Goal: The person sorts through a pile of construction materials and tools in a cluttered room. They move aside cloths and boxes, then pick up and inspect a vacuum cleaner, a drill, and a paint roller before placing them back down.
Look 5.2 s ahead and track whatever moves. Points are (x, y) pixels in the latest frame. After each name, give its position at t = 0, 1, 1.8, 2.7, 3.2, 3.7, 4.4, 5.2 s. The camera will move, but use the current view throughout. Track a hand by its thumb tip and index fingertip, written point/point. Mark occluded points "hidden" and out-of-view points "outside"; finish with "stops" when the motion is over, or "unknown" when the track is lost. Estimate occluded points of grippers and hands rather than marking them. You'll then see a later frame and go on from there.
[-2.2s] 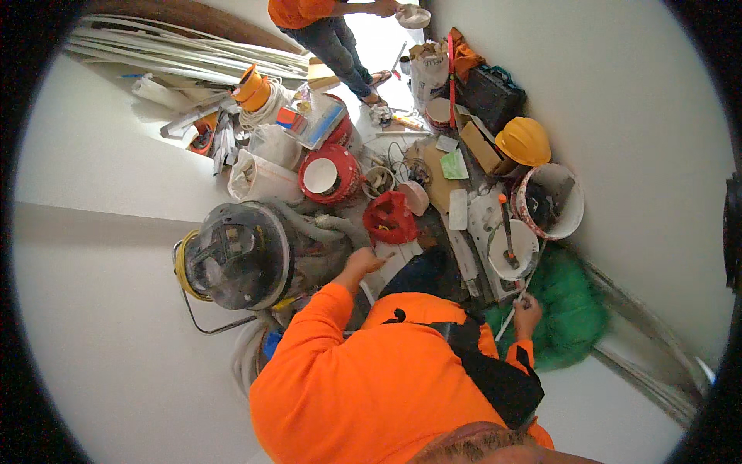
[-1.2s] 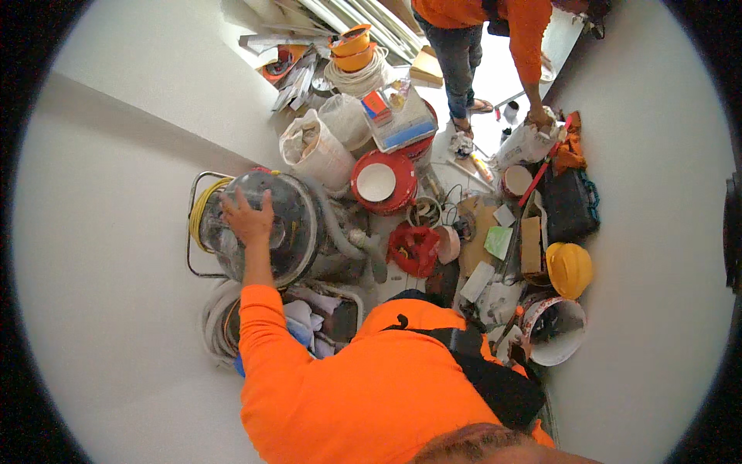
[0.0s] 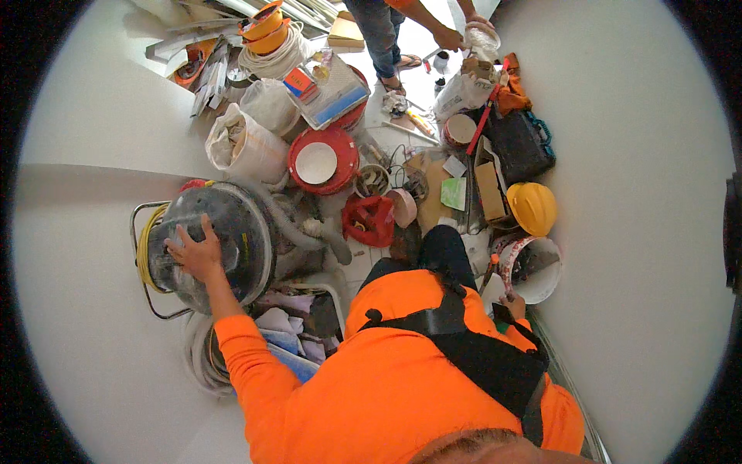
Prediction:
plastering trowel: (373, 151) (373, 151) hidden hidden hidden (370, 134) (459, 88) hidden
left hand: (206, 219)/(176, 227) (205, 217)/(177, 226) (203, 223)/(173, 234) (203, 261)/(174, 262) (163, 261)/(151, 285) (169, 292)/(154, 297) (175, 263)/(160, 275) unknown
right hand: (500, 297)/(506, 292) (506, 279)/(512, 276) (516, 238)/(520, 233) (401, 131)/(405, 131) (378, 155)/(379, 151) (389, 147)/(390, 146) (467, 118)/(476, 117) (543, 210)/(551, 215)

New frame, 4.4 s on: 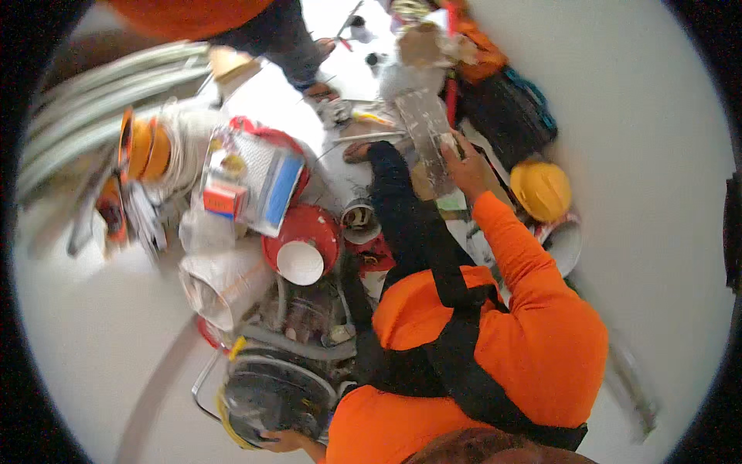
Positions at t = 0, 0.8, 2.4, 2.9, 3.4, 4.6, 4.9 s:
right hand: (446, 148)/(456, 133) (564, 215)/(572, 211) (401, 233)/(400, 226) (373, 260)/(367, 253) (385, 260)/(379, 253) (396, 264)/(387, 252) (420, 225)/(422, 209)

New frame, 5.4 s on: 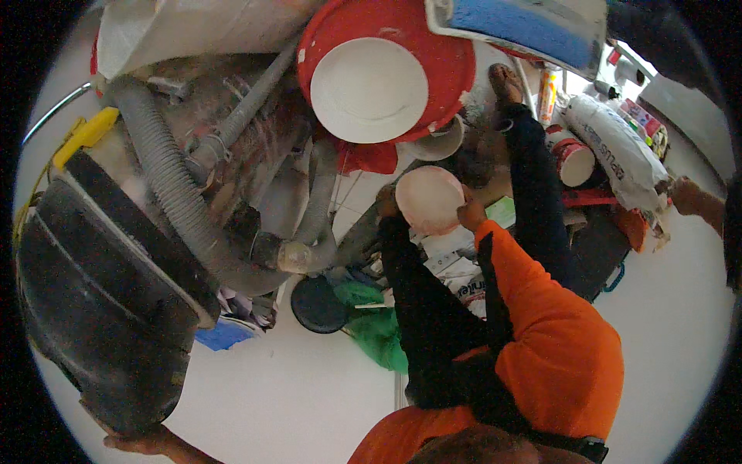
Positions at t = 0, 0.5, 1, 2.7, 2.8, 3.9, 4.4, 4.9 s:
pink plastic bowl: (429, 200) (506, 198) (492, 73) stops
small white bucket of tools: (434, 139) (434, 139) (434, 139) (635, 335) (635, 338) (323, 359) (647, 388) (554, 385)
left hand: (103, 432)/(86, 397) (104, 403)/(81, 387) (101, 428)/(82, 389) unknown
right hand: (460, 208)/(458, 190) (529, 181)/(540, 153) (470, 134)/(479, 124) (575, 303)/(614, 263) (578, 307)/(612, 262) (532, 193)/(506, 151) (615, 315)/(622, 282) (516, 347)/(519, 336)

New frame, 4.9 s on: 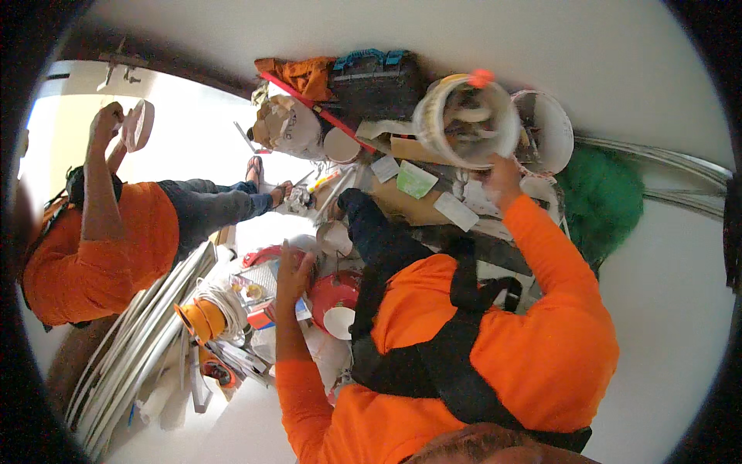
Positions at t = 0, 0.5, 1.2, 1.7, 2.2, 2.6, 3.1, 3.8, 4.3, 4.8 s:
pink plastic bowl: (334, 238) (334, 238) (334, 238) (334, 238) (334, 238) (342, 235) (343, 232) (357, 237) (353, 240) (279, 193)
small white bucket of tools: (466, 119) (564, 137) (531, 141) hidden hidden hidden hidden hidden hidden hidden
left hand: (313, 256)/(289, 241) (300, 337)/(280, 335) (371, 357)/(368, 358) (433, 342)/(443, 338) (459, 301)/(459, 301) (364, 244)/(369, 244) (364, 231)/(363, 232) (369, 253)/(371, 252) (378, 257)/(380, 258) (382, 255)/(380, 263)
right hand: (487, 155)/(478, 153) (565, 150)/(562, 147) (417, 177)/(414, 165) (310, 208)/(308, 199) (326, 227)/(316, 218) (328, 224)/(319, 215) (320, 208)/(313, 201) (343, 226)/(339, 221) (339, 226)/(337, 221) (274, 156)/(278, 146)

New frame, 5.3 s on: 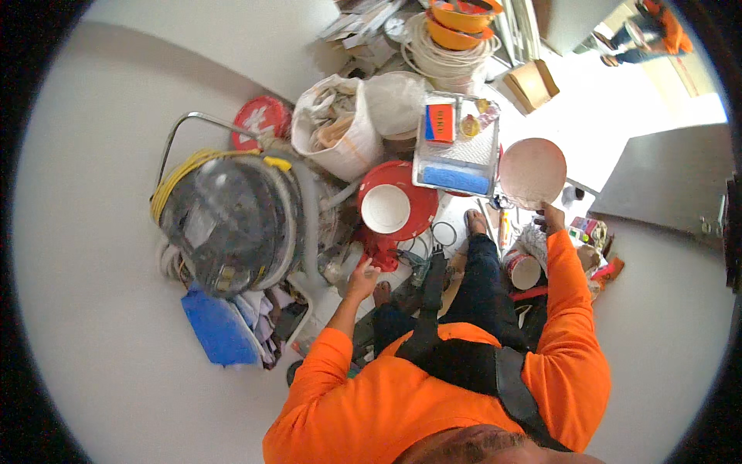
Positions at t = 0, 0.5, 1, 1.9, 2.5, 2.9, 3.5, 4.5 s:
pink plastic bowl: (532, 173) (420, 164) (331, 102) (312, 114) stops
left hand: (379, 270)/(371, 260) (362, 344)/(355, 334) (359, 348)/(348, 338) (430, 235)/(429, 186) (404, 248)/(417, 225) (391, 253)/(398, 233) (401, 235)/(414, 207) (346, 314)/(330, 299)
right hand: (542, 200)/(538, 209) (453, 183)/(454, 191) (366, 124)/(381, 128) (480, 167)/(472, 159) (443, 260)/(455, 196) (429, 251)/(415, 220) (418, 247)/(418, 215) (371, 0)/outside

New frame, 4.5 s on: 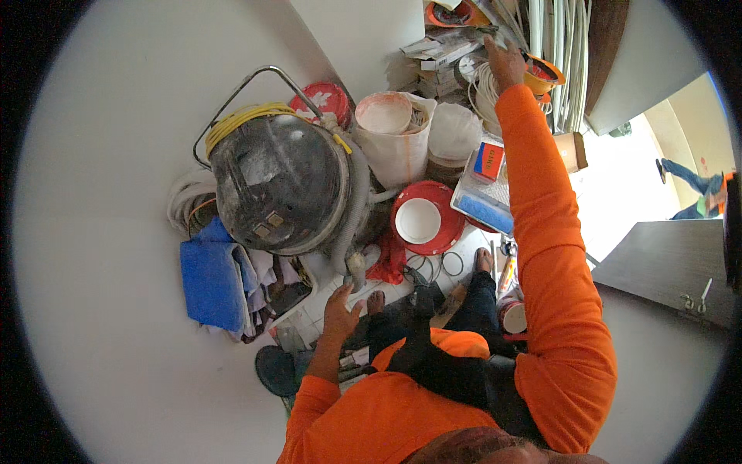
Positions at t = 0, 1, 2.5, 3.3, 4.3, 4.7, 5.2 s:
grey corded drill: (420, 288) (420, 288) (418, 291) (418, 295) (523, 262) (571, 258) (585, 259)
left hand: (362, 303)/(350, 284) (360, 302)/(351, 286) (345, 388)/(343, 380) (370, 341)/(366, 340) (521, 285)/(527, 265) (556, 265)/(563, 246) (587, 253)/(582, 238)
right hand: (482, 41)/(497, 39) (511, 305)/(512, 305) (426, 281)/(429, 276) (424, 305)/(426, 295) (533, 291)/(524, 275) (561, 318)/(566, 318) (568, 292)/(565, 284)

